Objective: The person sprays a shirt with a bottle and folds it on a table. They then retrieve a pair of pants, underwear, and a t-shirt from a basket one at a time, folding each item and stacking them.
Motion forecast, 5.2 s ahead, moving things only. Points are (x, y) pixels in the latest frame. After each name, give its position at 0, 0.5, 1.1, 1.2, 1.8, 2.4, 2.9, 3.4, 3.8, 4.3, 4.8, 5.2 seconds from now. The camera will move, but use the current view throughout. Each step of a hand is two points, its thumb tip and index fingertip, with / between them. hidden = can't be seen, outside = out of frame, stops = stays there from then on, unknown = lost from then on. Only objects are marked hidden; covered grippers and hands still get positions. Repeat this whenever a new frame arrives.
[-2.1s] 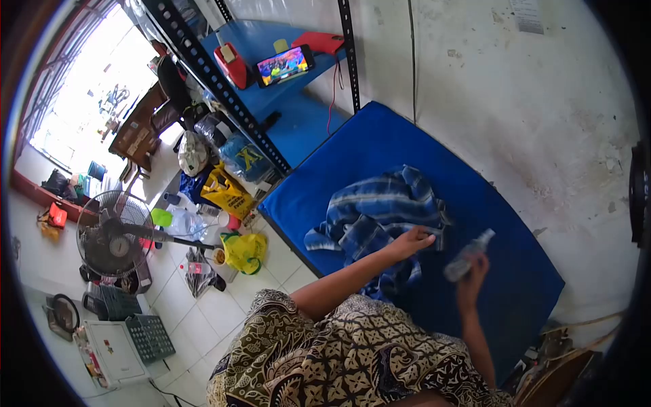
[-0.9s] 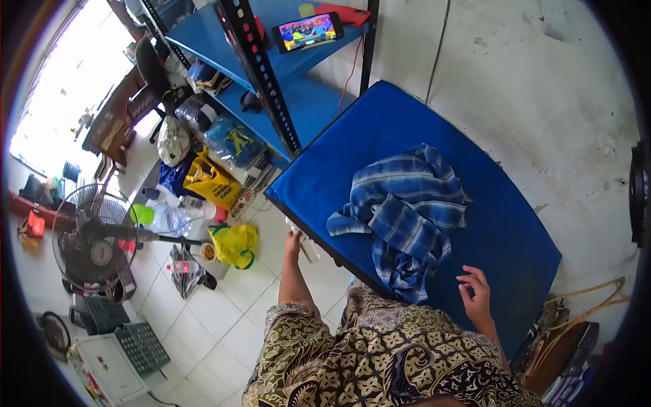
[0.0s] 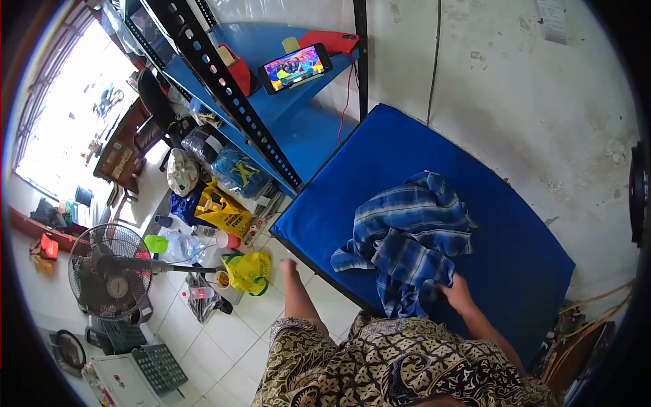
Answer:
blue plaid shirt: (409, 240) (465, 283) (524, 314) (522, 310) (495, 254) (438, 282) (438, 266) (436, 276) (436, 298) (437, 298) (431, 291) (439, 306)
left hand: (290, 259)/(287, 256) (443, 293)/(462, 273) (476, 321)/(496, 302) (480, 326)/(507, 307) (384, 349)/(407, 323) (497, 237)/(492, 229) (493, 233)/(489, 215) (485, 267)/(498, 250) (462, 322)/(463, 313) (448, 304)/(451, 312) (437, 324)/(444, 319) (450, 329)/(448, 310)
right hand: (436, 285)/(443, 273) (530, 293)/(540, 284) unknown

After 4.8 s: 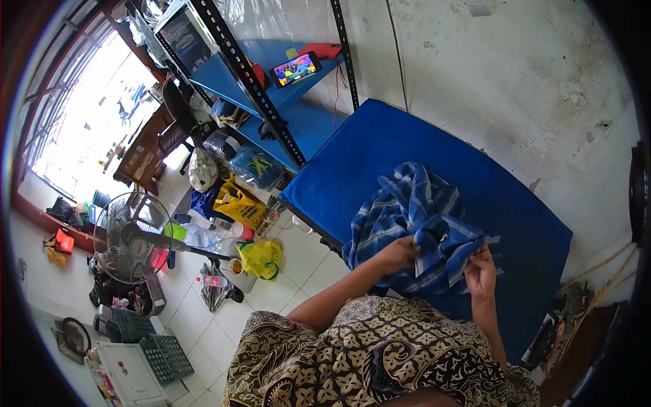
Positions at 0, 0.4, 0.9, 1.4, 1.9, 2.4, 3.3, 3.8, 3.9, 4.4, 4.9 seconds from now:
blue plaid shirt: (415, 229) (418, 231) (409, 226) (412, 228) (421, 223) (431, 223) (524, 199) (502, 192) (466, 188) (454, 194) (450, 180)
left hand: (421, 251)/(427, 247) (420, 226)/(413, 206) (446, 231)/(444, 222) (429, 224)/(435, 213) (417, 215)/(435, 198) (463, 184)/(465, 177) (525, 46)/(523, 45) (398, 81)/(404, 82) (375, 125)/(376, 131) (365, 185)/(355, 186) (381, 180)/(380, 185)
right hand: (473, 255)/(478, 238) (475, 255)/(469, 237) (458, 244)/(464, 225) (483, 240)/(473, 221) (488, 239)/(519, 199) (446, 270)/(447, 237) (588, 290)/(605, 263) (483, 311)/(500, 266) (459, 297)/(470, 258) (499, 261)/(504, 263) (523, 236)/(525, 237)

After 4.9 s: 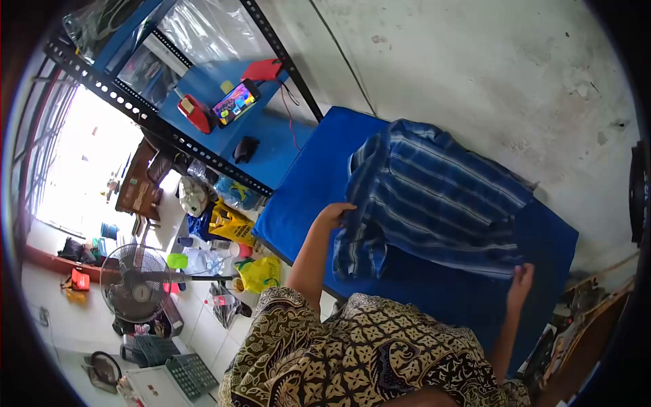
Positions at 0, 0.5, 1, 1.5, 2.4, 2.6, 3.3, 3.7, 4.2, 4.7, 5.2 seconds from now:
blue plaid shirt: (432, 201) (414, 269) (345, 373) (505, 188) (427, 266) (432, 252) (448, 250) (448, 258) stops
left hand: (353, 205)/(354, 208) (290, 207)/(304, 202) (165, 249)/(175, 215) (137, 90)/(155, 59) (347, 217)/(344, 200) (362, 169)/(353, 153) (378, 166)/(371, 160) (370, 240)/(368, 221) (381, 261)/(382, 243) stops
right hand: (518, 267)/(521, 267) (562, 327)/(578, 299) unknown

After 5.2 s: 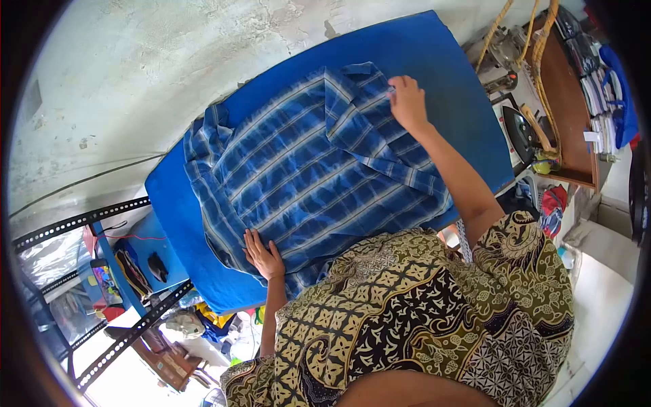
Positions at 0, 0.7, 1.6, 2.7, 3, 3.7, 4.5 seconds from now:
blue plaid shirt: (310, 178) (304, 172) (312, 186) (300, 189) (300, 196) (300, 174) (320, 195)
left hand: (270, 241)/(253, 230) (268, 243)/(252, 231) (290, 280)/(282, 277) (275, 268)/(273, 263) (287, 291)/(286, 289) (251, 240)/(244, 243) (258, 235)/(260, 224)
right hand: (392, 95)/(392, 83) (361, 58)/(363, 50) (430, 183)/(440, 182) (412, 220)/(407, 219) (410, 216)/(407, 216) (400, 171)/(404, 157) (333, 250)/(324, 251)

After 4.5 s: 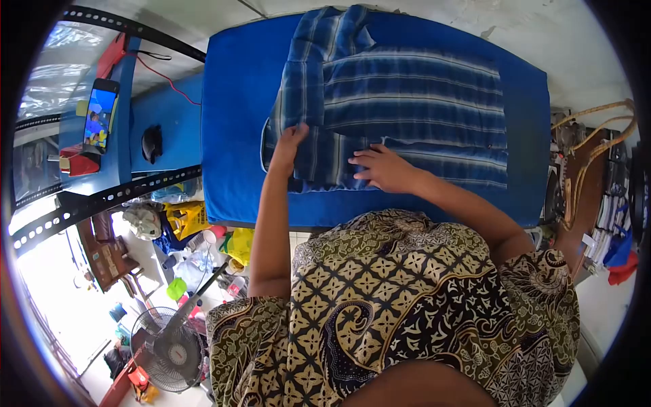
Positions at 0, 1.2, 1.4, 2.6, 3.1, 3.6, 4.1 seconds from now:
blue plaid shirt: (387, 117) (389, 125) (386, 135) (386, 142) (387, 146) (383, 143) (338, 143)
left hand: (302, 130)/(306, 128) (305, 129)/(292, 111) (288, 82)/(271, 71) (304, 145)/(293, 127) (334, 138)/(319, 110) (396, 165)/(394, 130) (282, 147)/(279, 130)
right hand: (371, 182)/(361, 179) (494, 139)/(504, 130) (482, 92)/(479, 73) (368, 150)/(368, 129) (487, 163)/(485, 141) (488, 140)/(498, 134) (369, 136)/(378, 110)

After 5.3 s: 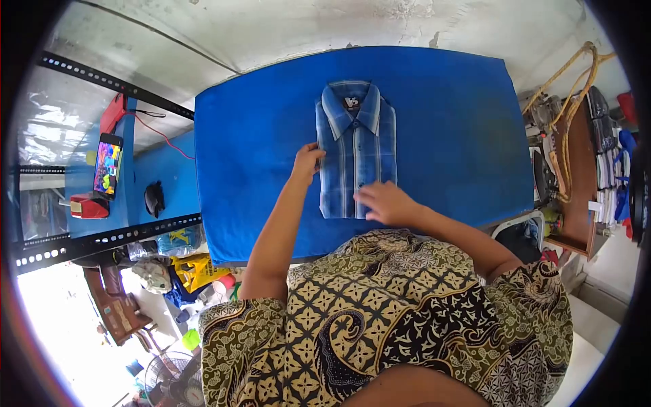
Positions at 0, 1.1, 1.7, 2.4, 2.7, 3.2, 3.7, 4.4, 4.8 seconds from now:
blue plaid shirt: (356, 153) (359, 145) (345, 170) (345, 178) (390, 169) (381, 165) (375, 163) (379, 168) (383, 167)
left hand: (325, 150)/(320, 143) (320, 176)/(329, 173) (290, 179)/(266, 164) (371, 149)/(365, 147) (313, 183)/(306, 176) (298, 161)/(297, 155) (312, 154)/(299, 157) (319, 149)/(314, 137) (325, 157)/(305, 138)
right hand: (371, 212)/(360, 194) (350, 194)/(340, 171) (412, 155)/(413, 138) (368, 176)/(370, 154) (498, 152)/(502, 131) (317, 163)/(323, 158) (327, 115)/(329, 117) (354, 189)/(348, 171) (492, 166)/(508, 164)

